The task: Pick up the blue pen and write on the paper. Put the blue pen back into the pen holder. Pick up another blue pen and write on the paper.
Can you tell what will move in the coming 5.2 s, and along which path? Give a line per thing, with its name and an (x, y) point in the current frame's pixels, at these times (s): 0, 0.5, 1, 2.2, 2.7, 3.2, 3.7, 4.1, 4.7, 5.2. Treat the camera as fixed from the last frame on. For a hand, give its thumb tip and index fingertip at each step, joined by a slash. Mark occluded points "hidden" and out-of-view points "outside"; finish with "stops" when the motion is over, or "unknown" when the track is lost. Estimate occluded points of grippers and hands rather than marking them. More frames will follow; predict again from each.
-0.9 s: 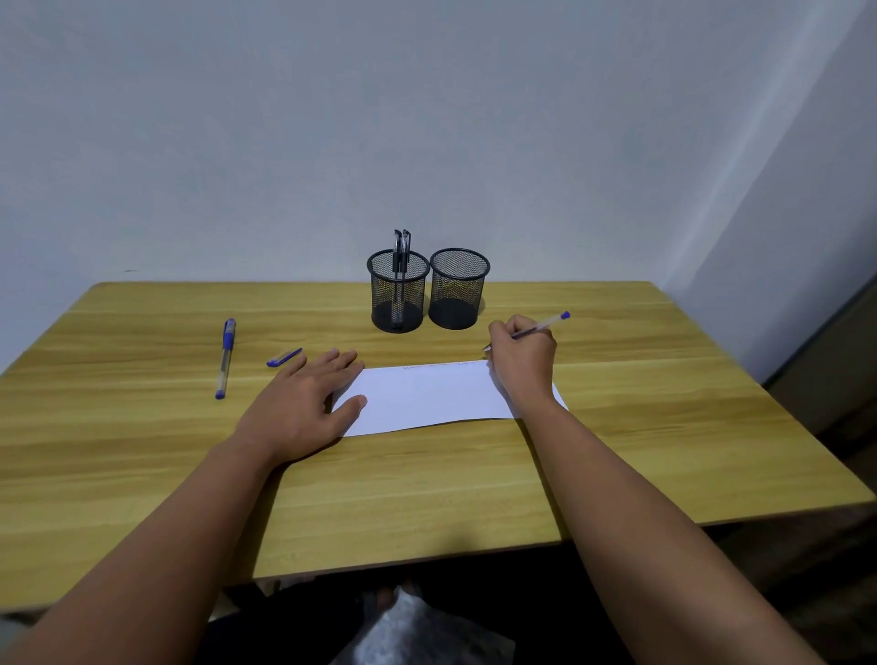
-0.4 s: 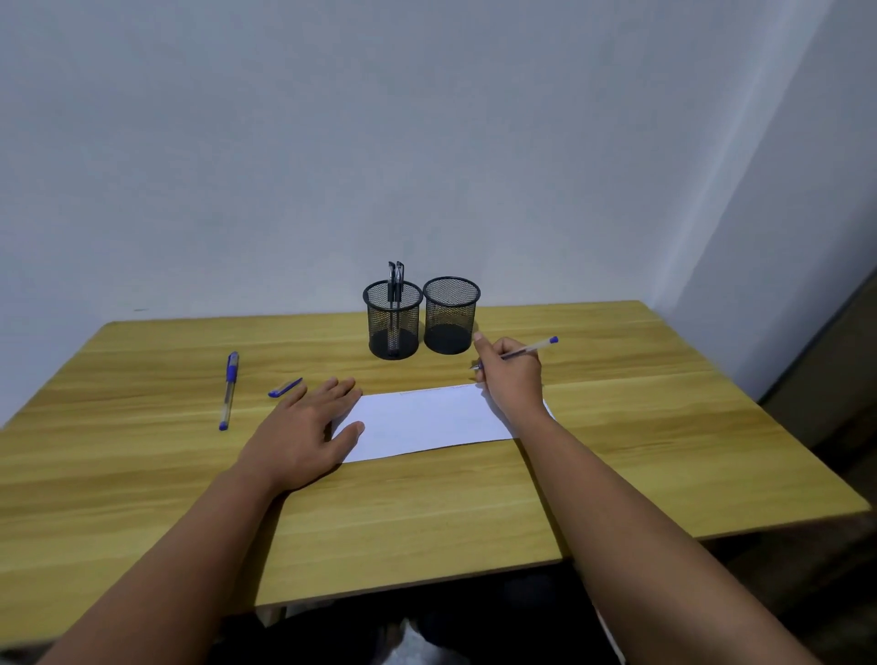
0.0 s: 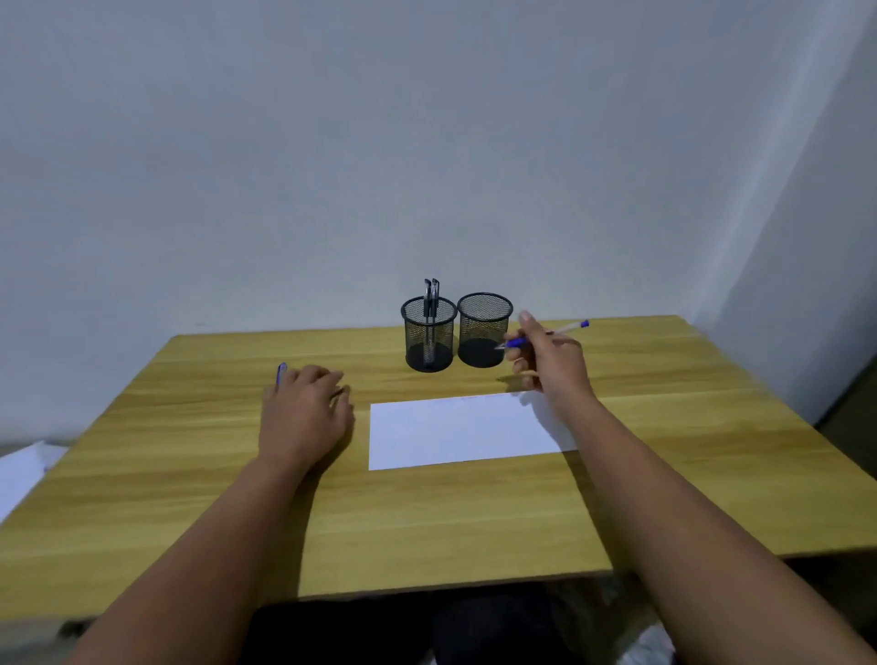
blue pen with clear barrel: (543, 335) (469, 356) (447, 373) (513, 266) (484, 320) stops
blue pen cap: (339, 392) (352, 386) (397, 370) (520, 227) (485, 286) stops
blue pen with clear barrel: (279, 383) (279, 383) (279, 383) (279, 383) (279, 383) (279, 383) (279, 383) (288, 389) (381, 303) (470, 261)
blue pen cap: (281, 370) (281, 370) (281, 370) (281, 370) (281, 370) (281, 370) (281, 370) (282, 369) (344, 323) (421, 287)
left hand: (344, 397)/(337, 386) (343, 387)/(346, 387) (385, 369)/(394, 365) (503, 318)/(475, 271) (509, 325)/(485, 300) (428, 300)/(407, 288) (260, 370)/(272, 354) (260, 388)/(277, 369) (351, 324)/(356, 323) (428, 287)/(420, 310)
right hand: (525, 316)/(509, 343) (475, 349)/(467, 350) (455, 379)/(451, 374) (509, 268)/(514, 260) (501, 290)/(507, 281) (463, 278)/(458, 278) (294, 391)/(303, 394) (292, 403)/(308, 395) (367, 298)/(360, 314) (459, 254)/(439, 274)

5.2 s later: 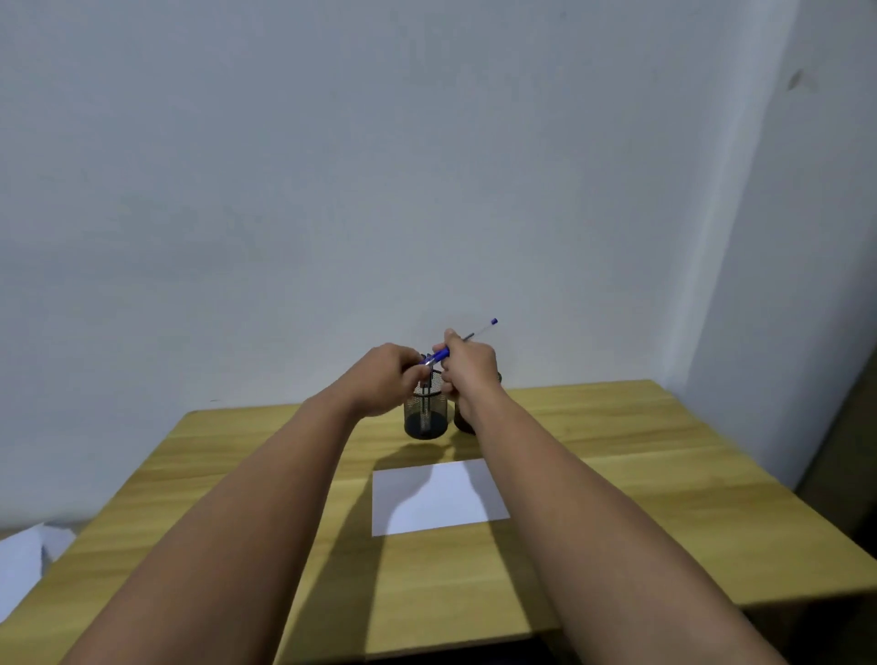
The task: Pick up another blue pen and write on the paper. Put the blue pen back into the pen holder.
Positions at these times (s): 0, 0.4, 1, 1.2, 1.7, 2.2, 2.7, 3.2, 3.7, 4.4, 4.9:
blue pen with clear barrel: (459, 343) (570, 345) (541, 438) (540, 446) (531, 446) (533, 443) (535, 441) (536, 441) (550, 419) (449, 434) (443, 440)
blue pen cap: (418, 366) (320, 439) (323, 476) (323, 476) (323, 476) (323, 476) (323, 476) (323, 476) (323, 476) (359, 447) (400, 441)
left hand: (424, 367)/(417, 387) (311, 443)/(313, 457) (409, 494)/(406, 472) (414, 499)/(405, 467) (414, 501)/(405, 466) (414, 500)/(405, 466) (413, 501)/(405, 467) (412, 500)/(404, 466) (396, 472)/(390, 445) (356, 450)/(361, 451) (390, 441)/(397, 443)
right hand: (449, 337)/(433, 355) (556, 338)/(538, 352) (505, 426)/(520, 455) (506, 439)/(522, 465) (500, 442)/(515, 466) (505, 444)/(517, 467) (511, 442)/(525, 465) (513, 440)/(527, 463) (513, 404)/(524, 426) (448, 441)/(448, 434) (445, 446)/(446, 439)

